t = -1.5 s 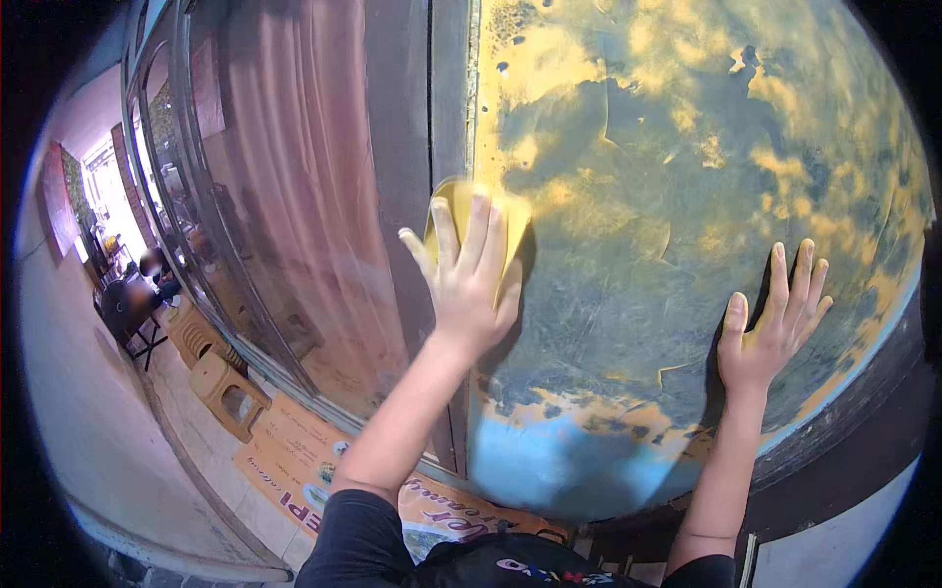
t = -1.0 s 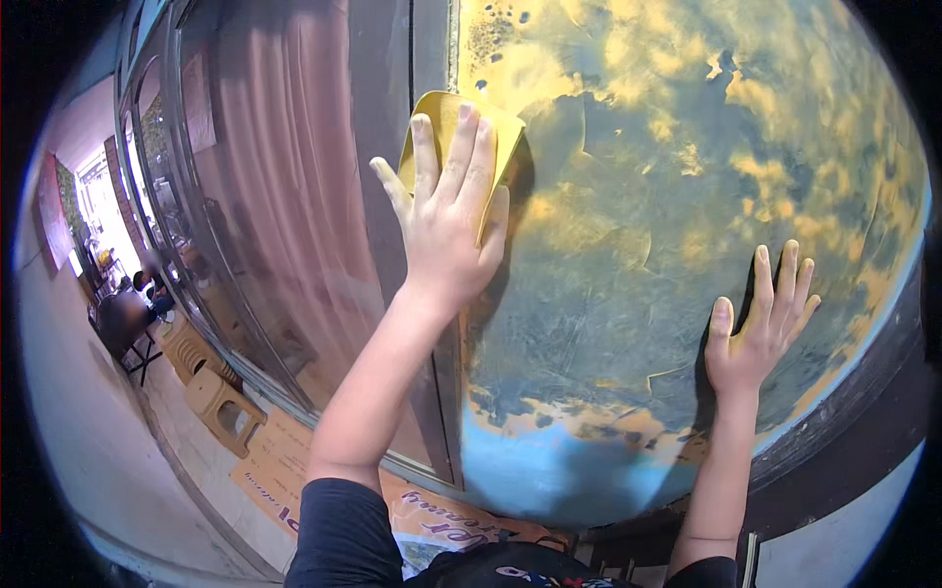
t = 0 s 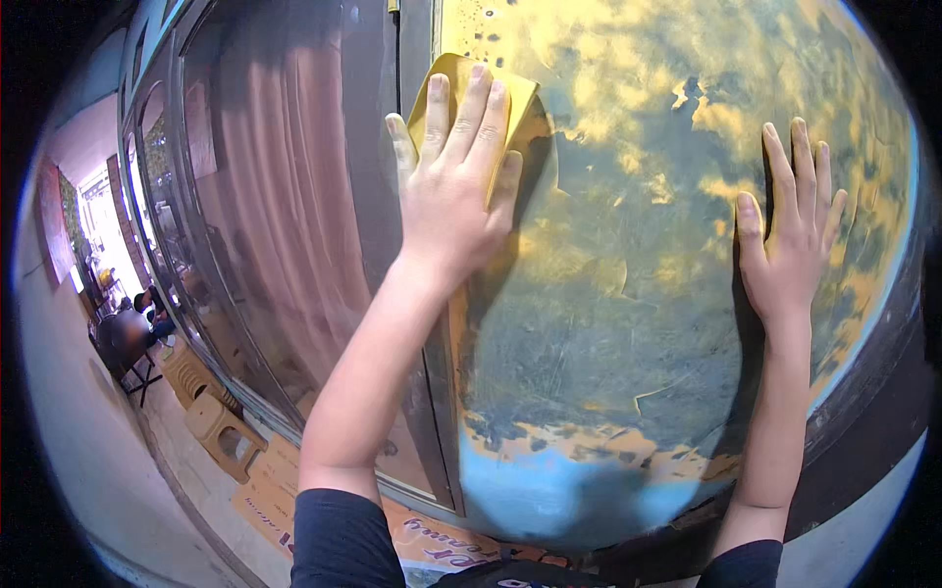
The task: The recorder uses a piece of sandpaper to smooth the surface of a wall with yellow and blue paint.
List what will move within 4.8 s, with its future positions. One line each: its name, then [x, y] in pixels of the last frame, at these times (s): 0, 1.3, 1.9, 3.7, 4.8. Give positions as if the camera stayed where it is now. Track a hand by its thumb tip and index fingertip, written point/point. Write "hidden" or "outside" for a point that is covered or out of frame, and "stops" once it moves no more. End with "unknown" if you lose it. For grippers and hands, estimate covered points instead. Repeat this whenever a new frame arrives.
yellow sandpaper sheet: [471, 115] [554, 11] outside outside outside
left hand: [509, 163]/[500, 94] [584, 60]/outside [603, 5]/outside outside [799, 16]/outside
right hand: [747, 190]/[763, 128] [753, 105]/[755, 41] unknown

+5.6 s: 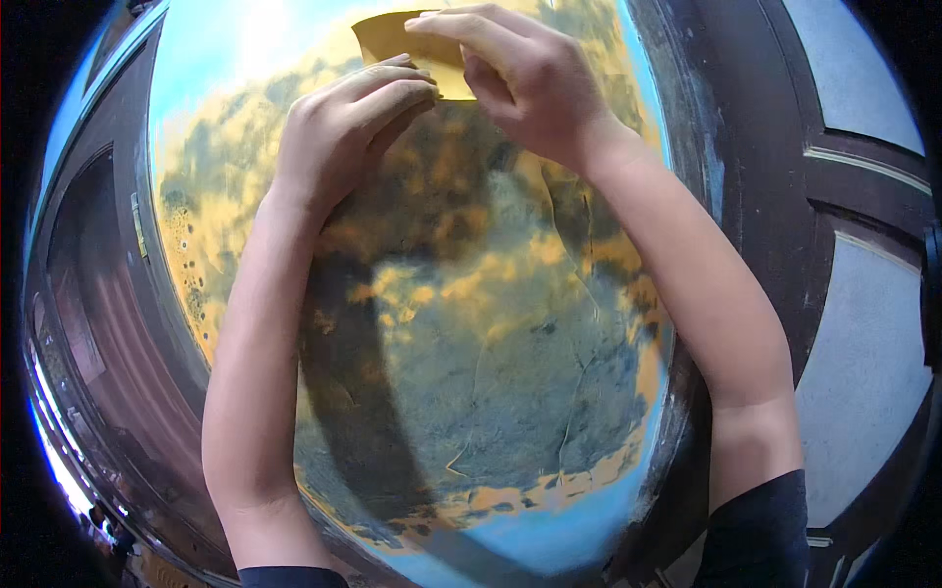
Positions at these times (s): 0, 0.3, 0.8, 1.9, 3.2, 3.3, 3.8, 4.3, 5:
yellow sandpaper sheet: [418, 53] [430, 45] [402, 39] [425, 13] hidden hidden [378, 59] [466, 4] [529, 1]
left hand: [420, 103]/[427, 85] [387, 81]/[387, 61] [358, 81]/[351, 21] [245, 92]/[234, 50] [203, 112]/[189, 78] [197, 115]/[181, 83] [220, 114]/[203, 73] [267, 111]/[251, 59] [263, 81]/[251, 38]
right hand: [459, 66]/[426, 24] [472, 100]/[447, 69] [410, 100]/[371, 50] [429, 8]/outside [390, 17]/outside [388, 10]/outside [367, 51]/outside [416, 10]/outside [499, 0]/outside

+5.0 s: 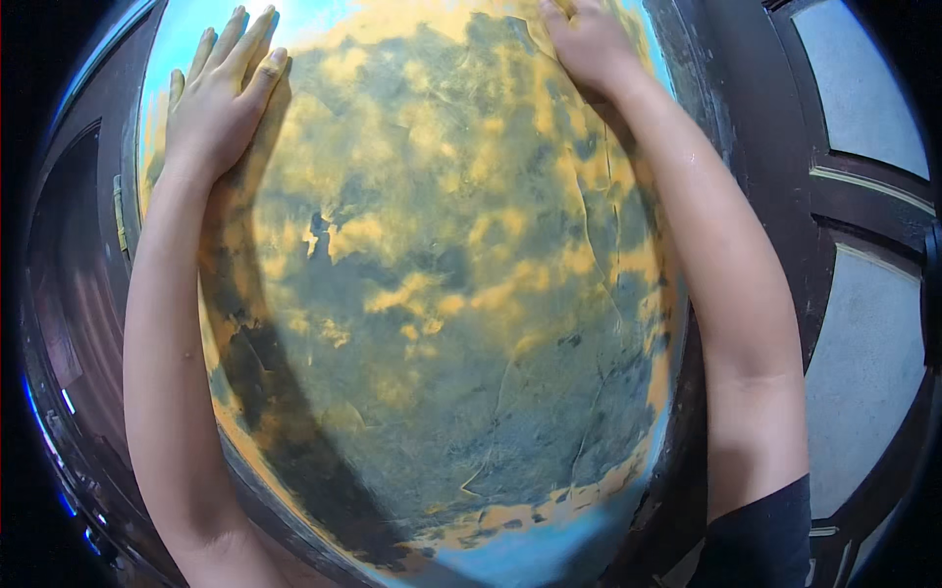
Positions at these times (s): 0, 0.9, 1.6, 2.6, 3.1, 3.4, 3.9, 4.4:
yellow sandpaper sheet: [568, 6] [524, 29] [517, 17] [535, 9] [530, 13] [547, 28] [538, 15] [462, 31]
left hand: [270, 61]/[262, 13] [254, 77]/[248, 28] unknown
right hand: [540, 1]/outside [519, 12]/outside [524, 20]/outside [531, 20]/outside [532, 14]/outside [532, 26]/outside [501, 10]/outside [451, 19]/outside

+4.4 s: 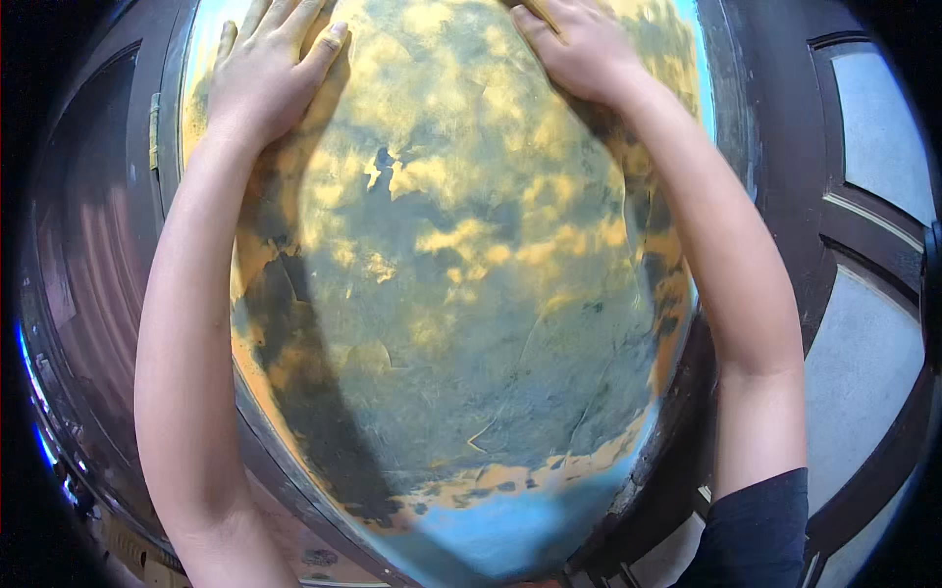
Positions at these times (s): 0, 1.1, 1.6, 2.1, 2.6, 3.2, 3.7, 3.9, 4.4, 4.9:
yellow sandpaper sheet: [542, 9] [535, 16] [536, 13] [537, 10] [538, 8] [607, 3] outside [588, 4] outside outside
right hand: outside [523, 3]/outside outside outside outside outside [558, 9]/outside outside stops

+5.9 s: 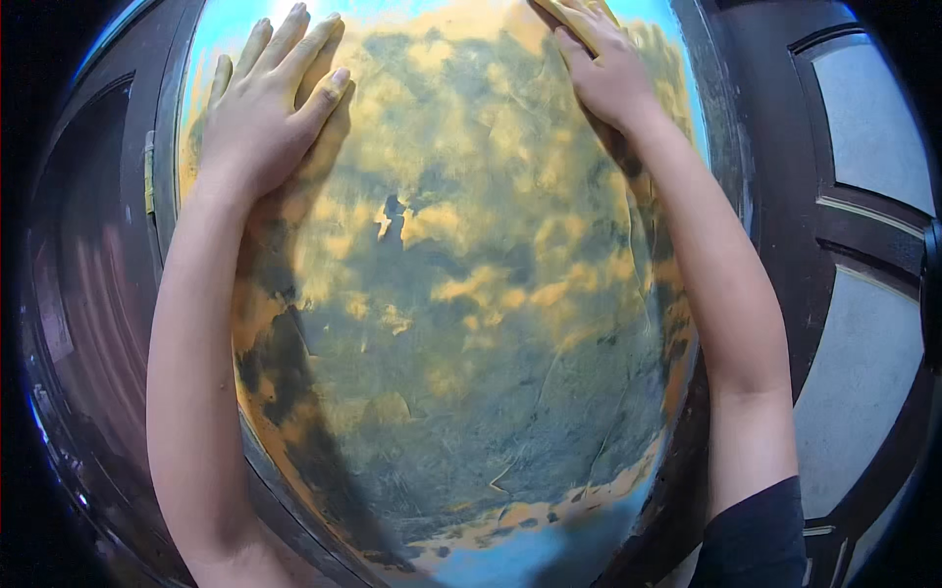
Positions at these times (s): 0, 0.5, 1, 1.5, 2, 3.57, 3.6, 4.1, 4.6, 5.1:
yellow sandpaper sheet: [574, 18] [518, 26] [566, 26] [532, 31] [542, 30] [529, 39] [540, 39] [560, 40] [580, 41] [541, 36]
left hand: [322, 82]/[324, 24] [325, 82]/[324, 23] [319, 84]/[320, 27] [310, 106]/[310, 47] unknown
right hand: [547, 31]/outside [522, 43]/[509, 13] [562, 34]/[544, 7] [534, 57]/[516, 12] [537, 50]/[515, 16] [532, 40]/[508, 4] [538, 36]/outside [539, 35]/outside [571, 26]/outside [544, 35]/[522, 0]

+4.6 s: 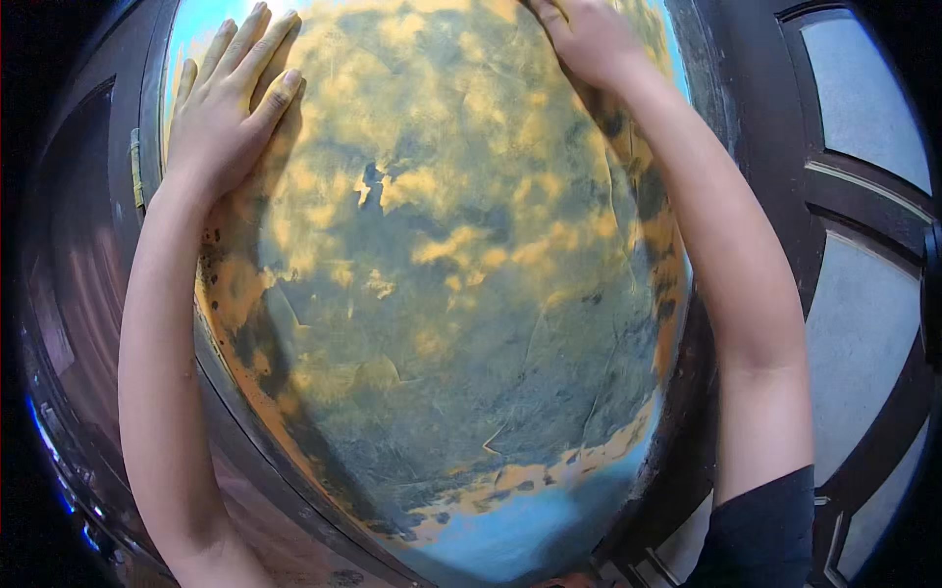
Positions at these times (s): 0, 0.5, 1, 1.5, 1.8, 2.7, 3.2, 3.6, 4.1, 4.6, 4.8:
yellow sandpaper sheet: [552, 6] [513, 3] [597, 5] [581, 4] [571, 1] [621, 46] [643, 70] [653, 94] [655, 100] stops
right hand: outside [516, 2]/outside outside [554, 7]/outside [573, 19]/outside [623, 11]/outside [632, 67]/[648, 44] [635, 113]/[652, 75] [641, 124]/[654, 79] [642, 126]/[650, 82] [637, 132]/[651, 90]

